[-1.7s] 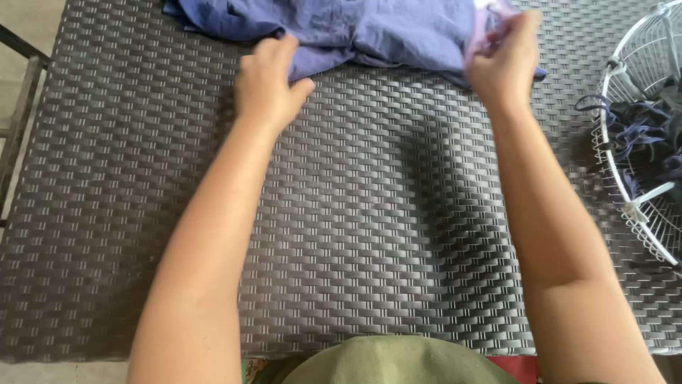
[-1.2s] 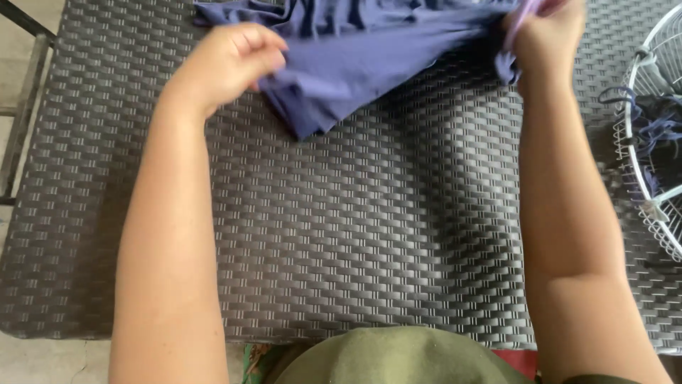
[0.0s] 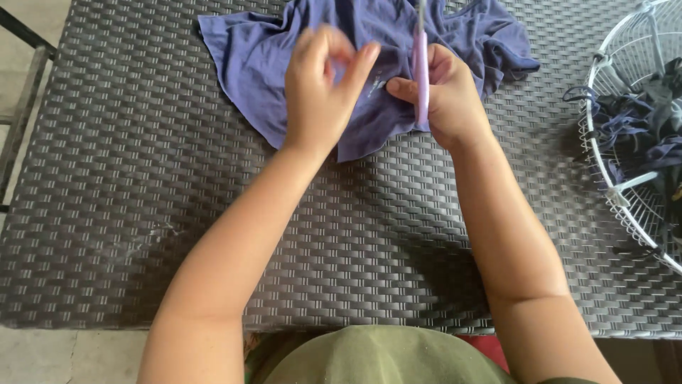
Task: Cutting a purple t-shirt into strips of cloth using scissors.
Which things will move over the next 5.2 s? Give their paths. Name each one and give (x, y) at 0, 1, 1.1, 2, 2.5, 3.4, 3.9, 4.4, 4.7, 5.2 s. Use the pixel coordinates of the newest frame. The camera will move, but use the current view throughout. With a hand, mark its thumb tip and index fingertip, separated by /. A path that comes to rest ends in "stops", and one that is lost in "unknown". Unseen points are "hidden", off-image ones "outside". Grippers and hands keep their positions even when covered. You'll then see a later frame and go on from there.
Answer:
purple t-shirt: (384, 59) (351, 72) (351, 72) (383, 81) (396, 83) (375, 78) (379, 83) (374, 92) (364, 100) (400, 80)
scissors with lilac handles: (421, 48) (407, 47) (426, 62) (568, 99) (569, 114) (563, 110) (567, 110) (385, 200) (353, 187) (489, 61)
left hand: (382, 59)/(354, 59) (341, 125)/(328, 114) (342, 120)/(321, 113) (314, 111)/(316, 117) unknown
right hand: (389, 90)/(404, 70) (389, 88)/(428, 72) (389, 98)/(427, 76) (493, 138)/(516, 118) (488, 144)/(510, 122) (488, 134)/(510, 125) (496, 130)/(516, 122) (382, 209)/(400, 195) (362, 209)/(377, 189) (489, 88)/(512, 79)

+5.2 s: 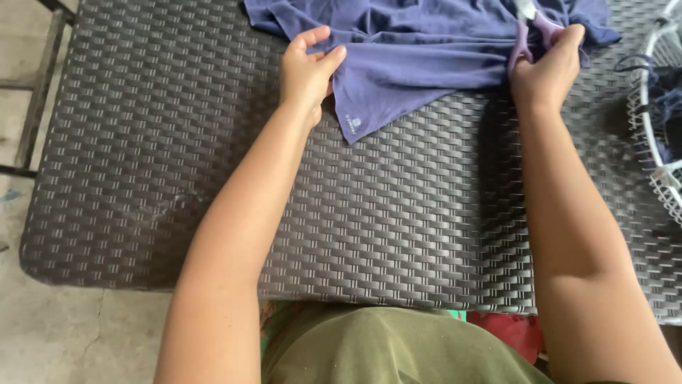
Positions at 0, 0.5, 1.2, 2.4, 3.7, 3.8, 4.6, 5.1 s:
purple t-shirt: (426, 43) (430, 43) (426, 41) (431, 36) (407, 96) (408, 99) (393, 63) (444, 68)
scissors with lilac handles: (526, 21) (382, 91) (383, 78) (431, 74) (362, 16) (351, 9) outside (518, 32)
left hand: (342, 56)/(328, 36) (333, 94)/(321, 98) (342, 77)/(375, 95) (313, 82)/(309, 83) (350, 198)/(338, 186) (351, 198)/(339, 186) (316, 92)/(297, 88) (348, 122)/(340, 116)
right hand: (524, 53)/(551, 42) (388, 127)/(411, 105) (385, 120)/(407, 104) (430, 110)/(460, 99) (370, 44)/(399, 29) (359, 38)/(387, 23) outside (494, 57)/(522, 56)

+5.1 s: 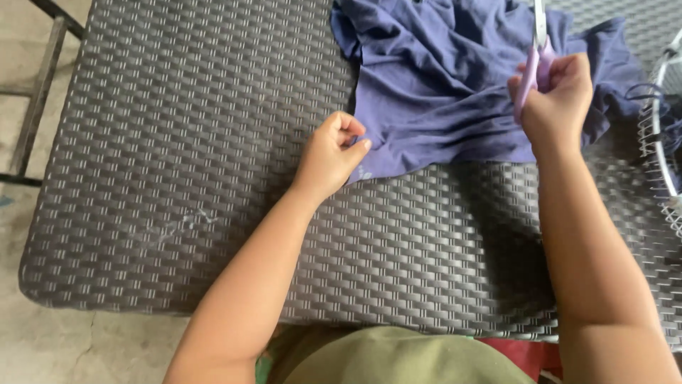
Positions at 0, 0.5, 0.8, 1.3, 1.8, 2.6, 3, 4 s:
purple t-shirt: (464, 85) (484, 82) (490, 81) (498, 88) (485, 84) (473, 90) (463, 90) (448, 118)
scissors with lilac handles: (538, 51) (445, 120) (451, 150) (444, 185) (438, 155) (382, 197) (355, 221) (428, 39)
left hand: (365, 137)/(356, 131) (401, 158)/(394, 129) (384, 93)/(376, 80) (366, 4)/outside (343, 33)/(328, 50) (342, 66)/(331, 65) (337, 67)/(319, 64) (391, 136)/(386, 102)
right hand: (512, 75)/(540, 75) (418, 168)/(437, 153) (429, 197)/(449, 176) (430, 224)/(440, 196) (424, 208)/(440, 186) (392, 241)/(402, 217) (378, 250)/(388, 230) (427, 79)/(460, 61)

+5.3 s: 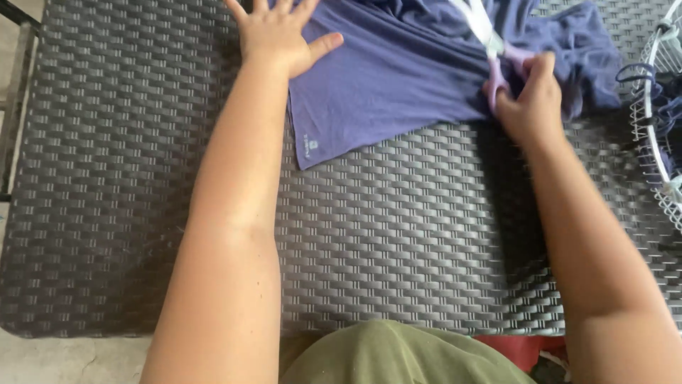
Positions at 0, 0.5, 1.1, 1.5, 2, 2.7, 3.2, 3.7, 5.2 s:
purple t-shirt: (426, 64) (426, 55) (432, 57) (432, 62) (420, 66) (423, 68) (419, 71) stops
scissors with lilac handles: (493, 48) (460, 86) (412, 171) (394, 195) (397, 189) (401, 191) (396, 194) stops
left hand: (342, 43)/outside (350, 165)/(347, 146) (344, 152)/(341, 153) (344, 153)/(341, 154) (356, 155)/(356, 148) (364, 165)/(368, 146) (363, 162)/(359, 143) (362, 158)/(361, 151) (354, 157)/(346, 143)
right hand: (490, 85)/(530, 69) (447, 122)/(454, 116) (426, 198)/(406, 214) (413, 212)/(391, 238) (407, 205)/(397, 232) (414, 205)/(404, 234) (406, 211)/(400, 237) stops

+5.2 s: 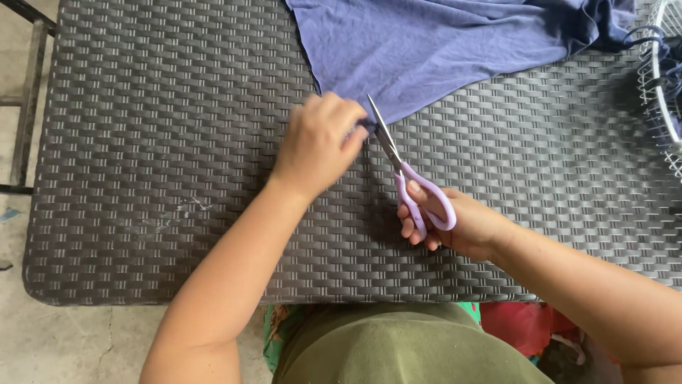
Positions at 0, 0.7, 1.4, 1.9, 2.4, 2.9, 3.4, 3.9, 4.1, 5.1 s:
purple t-shirt: (421, 43) (421, 45) (415, 42) (422, 46) (423, 65) (434, 40) (437, 44) (434, 48) (430, 48) (438, 49)
scissors with lilac handles: (400, 166) (399, 175) (402, 170) (449, 37) (458, 103) (410, 97) (451, 91) stops
left hand: (361, 131)/(353, 117) (359, 145)/(363, 143) (357, 145)/(357, 141) (356, 157)/(357, 140) (360, 137)/(333, 131) (354, 99)/(360, 97) (374, 116)/(384, 115) (334, 59)/(342, 59) (333, 50)/(333, 59) (362, 71)/(383, 75)
right hand: (414, 182)/(404, 213) (403, 192)/(407, 220) (417, 186)/(408, 214) (433, 84)/(458, 72) (451, 157)/(456, 143) (414, 147)/(409, 141) (418, 151)/(423, 142) (421, 154)/(425, 145) stops

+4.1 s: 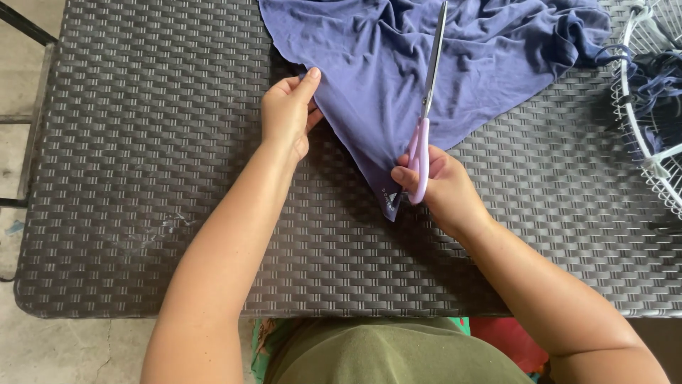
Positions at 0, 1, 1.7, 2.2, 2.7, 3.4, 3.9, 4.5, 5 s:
purple t-shirt: (405, 69) (411, 70) (407, 73) (406, 72) (427, 69) (431, 68) (418, 77) (407, 68) (415, 70)
scissors with lilac handles: (425, 115) (424, 114) (423, 118) (417, 121) (415, 126) (415, 128) (410, 125) (433, 110) (402, 121)
left hand: (315, 71)/(316, 80) (340, 91)/(362, 95) (303, 32)/(302, 43) (293, 44)/(287, 39) outside outside (289, 19)/(264, 11) (352, 119)/(374, 129) (329, 114)/(350, 104)
right hand: (397, 171)/(403, 161) (396, 174)/(402, 164) (396, 175)/(401, 165) (393, 181)/(396, 170) (393, 183)/(397, 172) (394, 188)/(398, 177) (391, 180)/(394, 171) (413, 159)/(415, 153) (382, 178)/(384, 170)

